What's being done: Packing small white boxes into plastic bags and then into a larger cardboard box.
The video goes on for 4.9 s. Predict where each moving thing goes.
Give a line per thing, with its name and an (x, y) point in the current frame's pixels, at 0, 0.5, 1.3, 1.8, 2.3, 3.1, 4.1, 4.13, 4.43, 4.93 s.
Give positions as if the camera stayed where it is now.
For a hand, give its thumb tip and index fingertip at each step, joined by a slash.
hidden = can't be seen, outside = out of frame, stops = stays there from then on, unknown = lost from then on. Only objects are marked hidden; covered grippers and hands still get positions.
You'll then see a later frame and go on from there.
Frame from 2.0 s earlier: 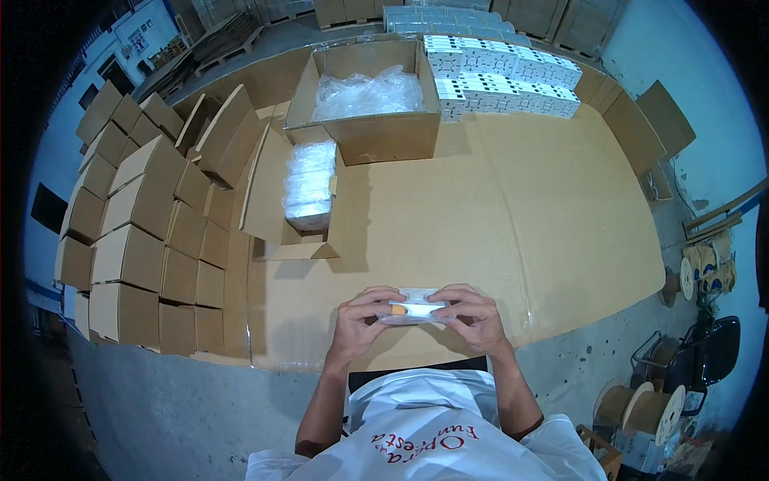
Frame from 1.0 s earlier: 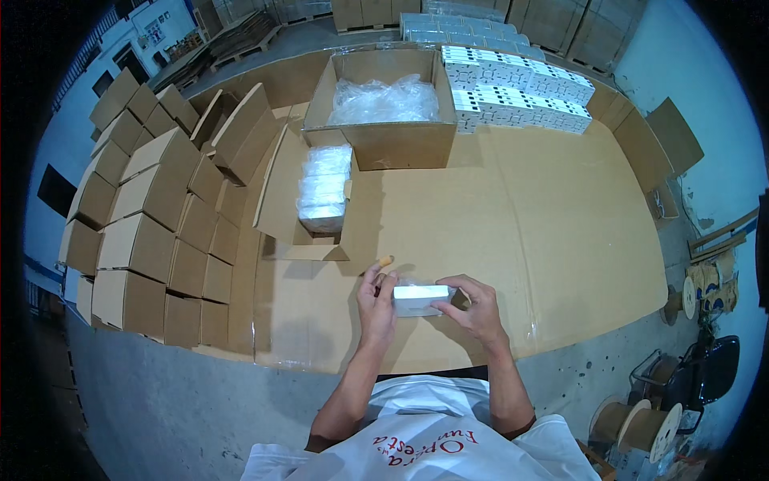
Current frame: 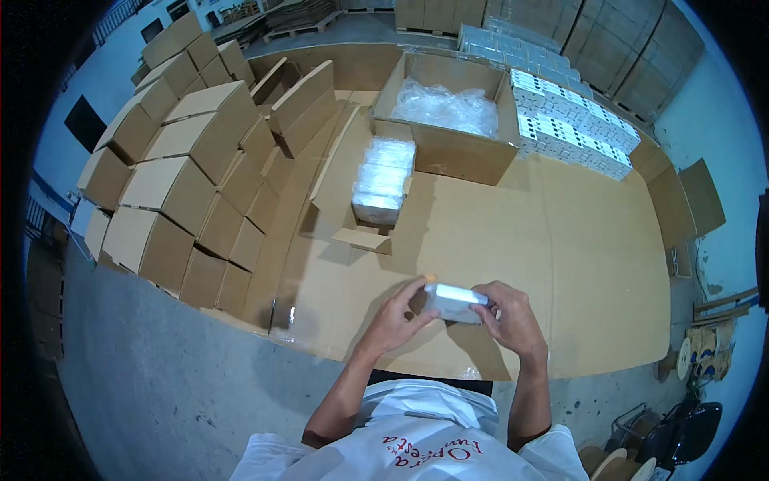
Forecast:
small white box in clear plastic bag: (457, 303) (388, 209) (373, 203) stops
small white box with red logo: hidden hidden hidden hidden hidden hidden (620, 124) (620, 124) (626, 142) (499, 255)
left hand: (435, 312)/(429, 286) (383, 304)/(373, 274) (378, 296)/(368, 269) (382, 298)/(371, 270) (432, 298)/(430, 272) (533, 267)/(536, 248) (540, 240)/(541, 222) (544, 238)/(548, 219) (543, 247)/(545, 226) (523, 248)/(526, 249)
right hand: (476, 306)/(475, 292) (387, 225)/(387, 208) (358, 216)/(359, 204) (361, 216)/(361, 194) (478, 296)/(487, 272) (607, 206)/(611, 193) (635, 120)/(635, 113) (637, 122)/(637, 114) (646, 141)/(645, 130) (543, 273)/(545, 259)

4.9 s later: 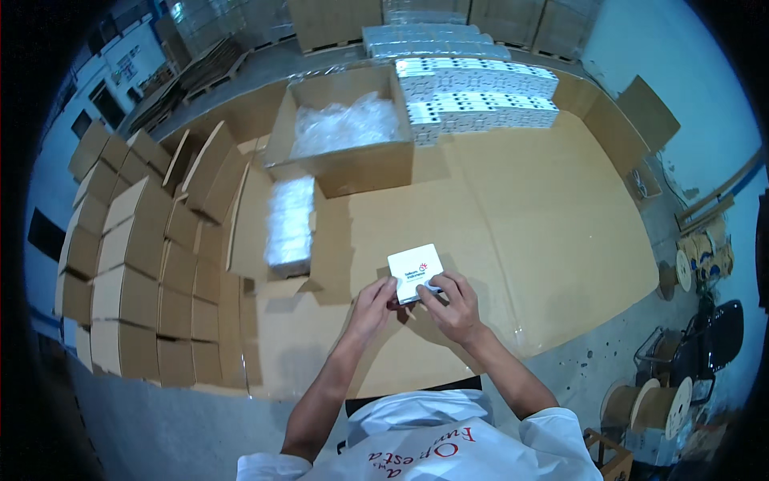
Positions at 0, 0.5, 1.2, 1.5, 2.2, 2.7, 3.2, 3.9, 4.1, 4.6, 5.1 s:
small white box with red logo: (416, 272) (397, 295) (401, 292) stops
clear plastic bag: hidden hidden hidden hidden hidden (322, 115) (325, 114) (280, 184) (332, 317) (387, 370) (392, 353)
left hand: (396, 282)/(407, 278) (371, 317)/(369, 298) (379, 315)/(373, 293) (367, 337)/(355, 309) (315, 261)/(312, 238) (316, 114)/(316, 114) (312, 112)/(313, 106) (233, 189)/(226, 171) (288, 313)/(281, 298) (360, 365)/(366, 356) (381, 359)/(380, 347)
right hand: (427, 301)/(420, 288) (402, 316)/(407, 295) (409, 313)/(414, 290) (415, 333)/(425, 304) (426, 315)/(429, 284) (426, 266)/(430, 247) (429, 261)/(431, 240) (429, 338)/(427, 315) (405, 369)/(410, 349) (412, 372)/(409, 365) (412, 344)/(411, 341)

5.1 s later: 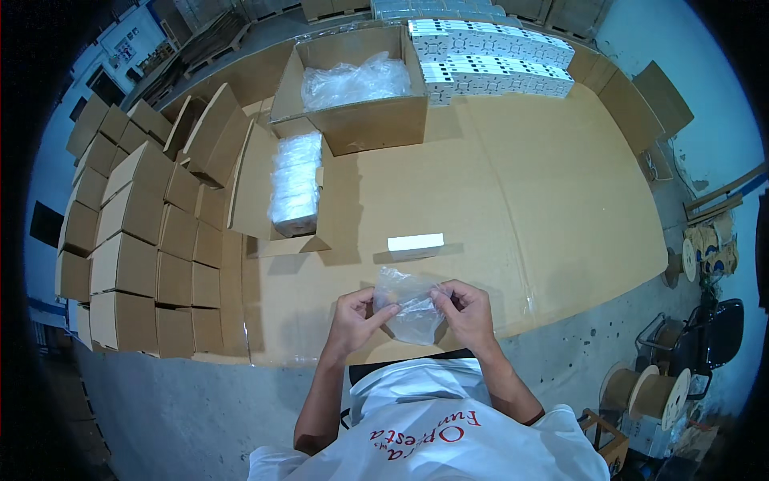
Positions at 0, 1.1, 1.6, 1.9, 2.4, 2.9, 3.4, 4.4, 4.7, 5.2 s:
clear plastic bag: (408, 305) (399, 310) (405, 307) (403, 321) (399, 337) (405, 332) (404, 332) (396, 312) (395, 310) (396, 301)
left hand: (396, 312)/(395, 299) (392, 312)/(385, 297) (389, 306)/(367, 272) (412, 322)/(414, 278) (399, 320)/(407, 288) (389, 313)/(399, 295) (393, 326)/(386, 285) (393, 335)/(385, 308) (392, 333)/(384, 307) (393, 326)/(385, 300)
right hand: (431, 295)/(430, 293) (400, 316)/(399, 296) (423, 311)/(420, 303) (424, 325)/(416, 315) (436, 322)/(430, 315) (426, 318)/(420, 310) (428, 311)/(424, 305) (437, 256)/(429, 235) (428, 260)/(419, 242) (441, 286)/(434, 265)

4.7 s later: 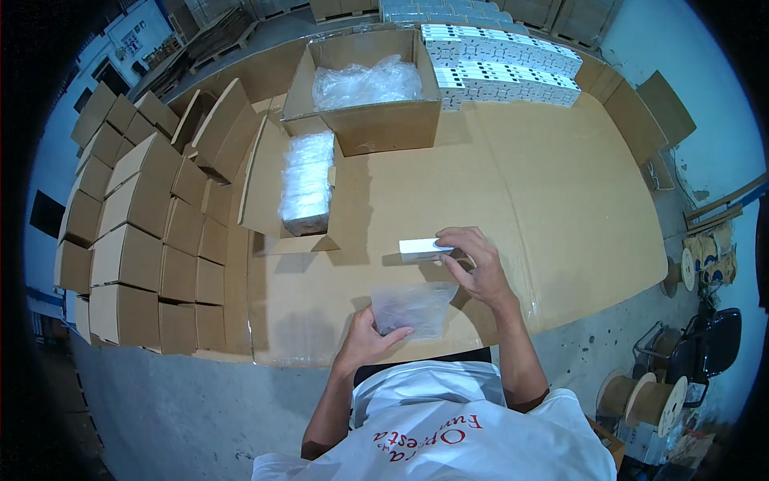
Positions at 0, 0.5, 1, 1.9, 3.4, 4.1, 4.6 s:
clear plastic bag: (412, 310) (414, 301) (415, 300) (420, 302) (421, 332) (413, 307) (409, 305)
left hand: (409, 333)/(401, 307) (410, 326)/(402, 300) (426, 323)/(408, 296) (405, 309)/(381, 275) (410, 320)/(408, 309) (420, 335)/(396, 293) (408, 329)/(393, 298)
right hand: (448, 261)/(440, 243) (461, 286)/(453, 266) (437, 313)/(445, 278) (446, 301)/(446, 292) (441, 316)/(438, 307) (442, 301)/(428, 286) (447, 274)/(436, 252)

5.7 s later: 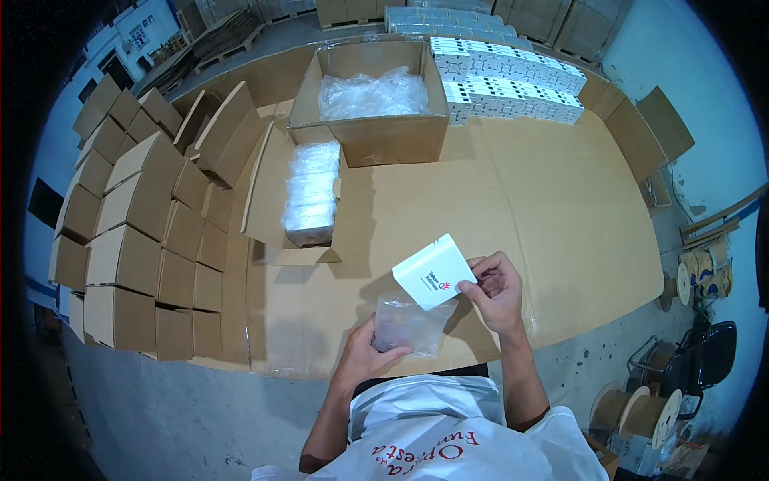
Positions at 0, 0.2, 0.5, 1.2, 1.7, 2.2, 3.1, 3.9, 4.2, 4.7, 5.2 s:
small white box with red logo: (434, 273) (436, 282) (431, 297) (431, 306) (420, 317) (423, 304) (429, 299) (426, 320) (425, 317) (422, 304) (413, 305)
clear plastic bag: (411, 323) (406, 324) (405, 330) (407, 332) (414, 338) (424, 323) (431, 301) (428, 326) (426, 324) (423, 302) (412, 303)
left hand: (409, 350)/(394, 320) (407, 350)/(392, 320) (404, 351)/(390, 324) (404, 352)/(390, 325) (404, 334)/(398, 319) (397, 313)/(386, 294) (395, 306)/(377, 286) (413, 341)/(415, 329) (407, 344)/(413, 337) (398, 294)/(405, 295) (384, 291)/(395, 298)
right hand: (459, 283)/(473, 273) (461, 291)/(473, 278) (456, 299)/(468, 286) (456, 305)/(467, 292) (441, 311)/(450, 300) (441, 314)/(459, 280) (467, 295)/(466, 292) (449, 336)/(443, 329) (448, 344)/(441, 338) (447, 300)/(445, 288) (447, 300)/(433, 291)

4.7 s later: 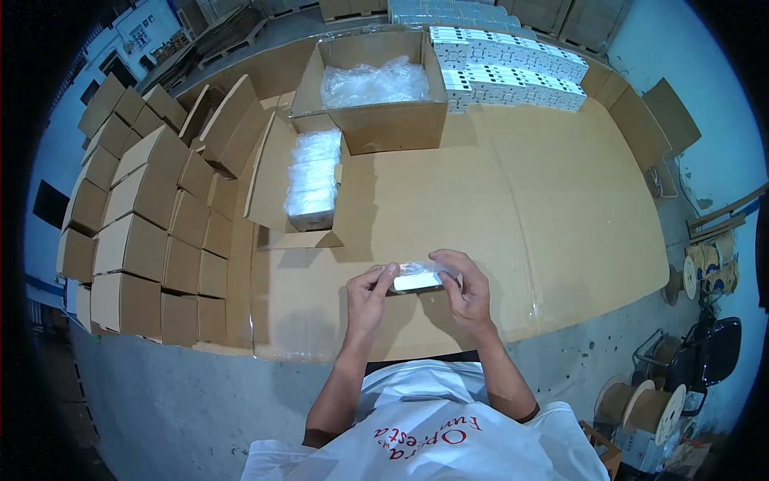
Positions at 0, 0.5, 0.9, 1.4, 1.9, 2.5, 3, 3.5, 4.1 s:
small white box with red logo: (417, 279) (407, 279) (411, 274) (398, 279) (276, 226) (241, 242) (252, 242) (264, 235) (295, 216)
clear plastic bag: (417, 275) (406, 275) (408, 273) (399, 280) (276, 226) (240, 243) (251, 242) (262, 235) (295, 216)
left hand: (394, 268)/(401, 270) (380, 265)/(391, 273) (378, 264)/(380, 258) (388, 289)/(378, 270) (312, 300)/(296, 277) (301, 297)/(288, 277) (305, 296)/(293, 277) (313, 292)/(302, 274) (349, 286)/(333, 260)
right hand: (441, 273)/(438, 261) (440, 273)/(427, 263) (427, 283)/(424, 265) (419, 284)/(416, 268) (302, 238)/(303, 227) (263, 247)/(250, 233) (265, 259)/(265, 243) (257, 247)/(272, 238) (328, 260)/(330, 227)

